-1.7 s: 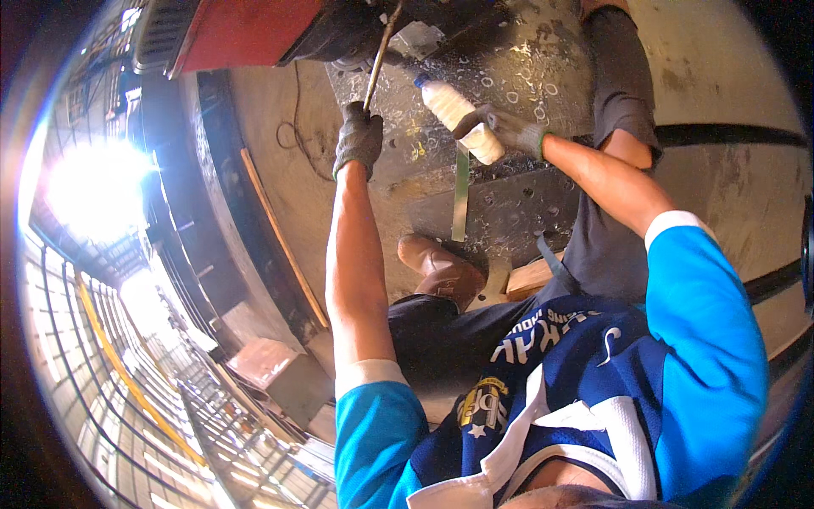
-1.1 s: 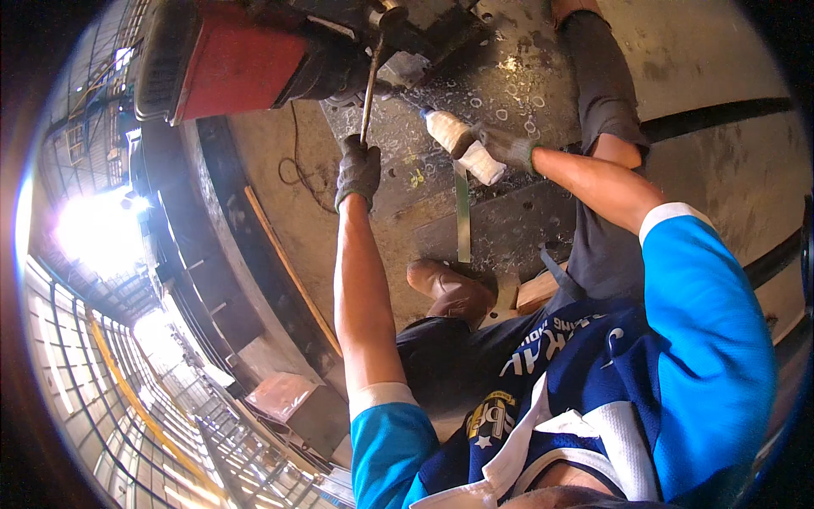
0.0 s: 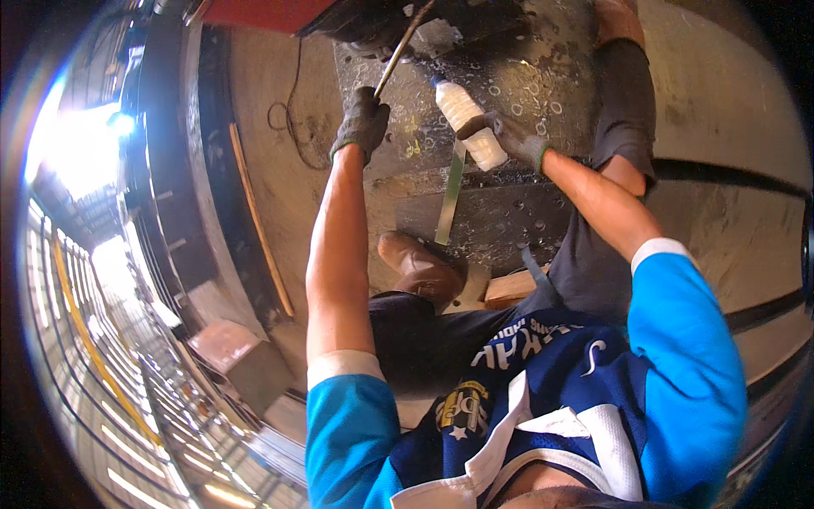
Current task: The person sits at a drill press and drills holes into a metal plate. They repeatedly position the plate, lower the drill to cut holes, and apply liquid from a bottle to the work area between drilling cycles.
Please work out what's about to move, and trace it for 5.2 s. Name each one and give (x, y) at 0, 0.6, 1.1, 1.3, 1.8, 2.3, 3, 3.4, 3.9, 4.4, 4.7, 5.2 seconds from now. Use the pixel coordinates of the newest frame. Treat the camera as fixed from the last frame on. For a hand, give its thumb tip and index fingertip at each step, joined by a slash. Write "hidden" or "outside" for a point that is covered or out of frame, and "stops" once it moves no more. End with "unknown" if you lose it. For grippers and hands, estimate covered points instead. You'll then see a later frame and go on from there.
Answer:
plastic bottle with blue cap: (469, 123) (478, 124) (483, 122) (481, 123) (479, 117) (488, 123) (475, 120) (481, 125) (484, 124) (475, 120) (478, 122) (484, 126)
metal drill press feed lever: (402, 46) (415, 39) (417, 39) (415, 40) (419, 38) stops
left hand: (384, 109)/(373, 98) (387, 103)/(379, 95) (390, 104)/(382, 95) (391, 103)/(384, 96) (392, 102)/(385, 92) (394, 103)/(384, 95) (394, 104)/(385, 93) (396, 104)/(387, 94) stops
right hand: (478, 128)/(469, 134) (488, 123)/(479, 128) (495, 116)/(485, 119) (493, 112)/(481, 125) (492, 115)/(484, 125) (496, 115)/(489, 119) (499, 124)/(490, 123) stops

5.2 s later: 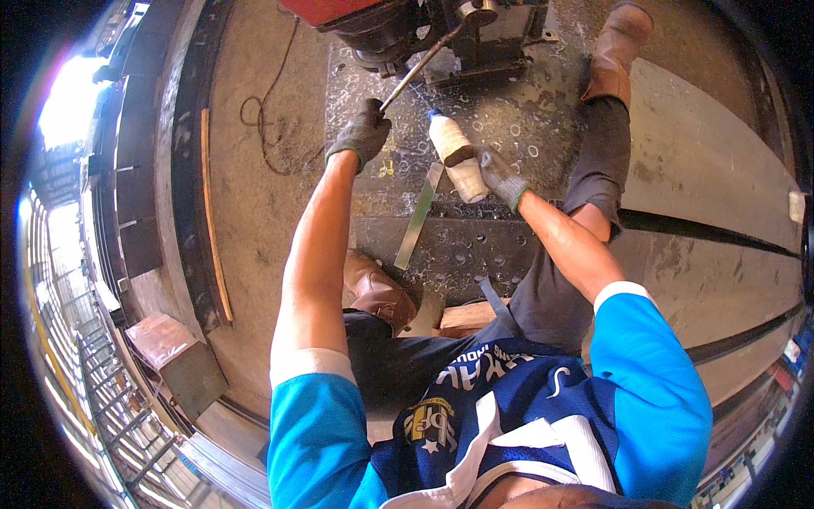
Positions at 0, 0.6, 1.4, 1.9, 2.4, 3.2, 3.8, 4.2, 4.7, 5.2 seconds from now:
metal drill press feed lever: (422, 64) (423, 65) (430, 64) (429, 65) (429, 64) (432, 65) (437, 63) stops
left hand: (386, 123)/(379, 112) (387, 122)/(381, 107) (392, 122)/(384, 110) (395, 122)/(386, 112) (396, 124)/(385, 111) (396, 121)/(390, 111) (400, 119)/(394, 108) stops

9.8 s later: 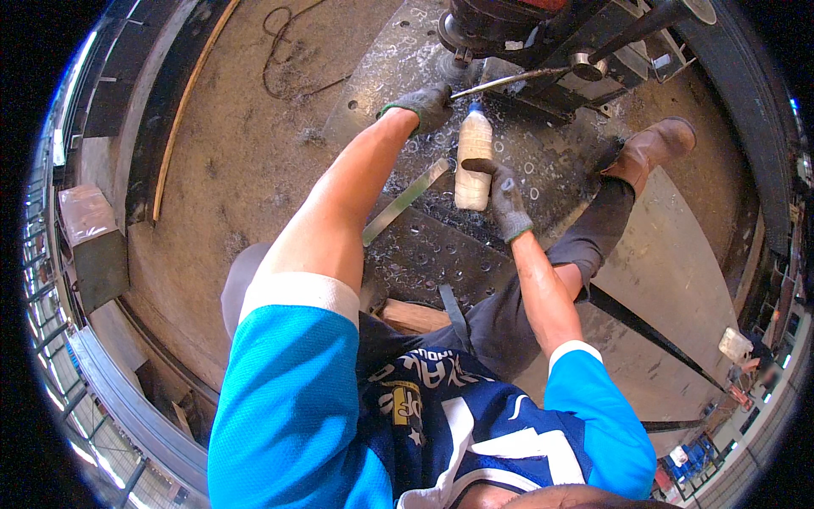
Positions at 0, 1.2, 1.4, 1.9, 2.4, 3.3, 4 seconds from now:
right hand: (485, 162)/(466, 167) (487, 161)/(466, 166) (485, 161)/(465, 166) (488, 165)/(470, 166) (484, 164)/(465, 167) (488, 165)/(469, 166) (497, 183)/(480, 175)

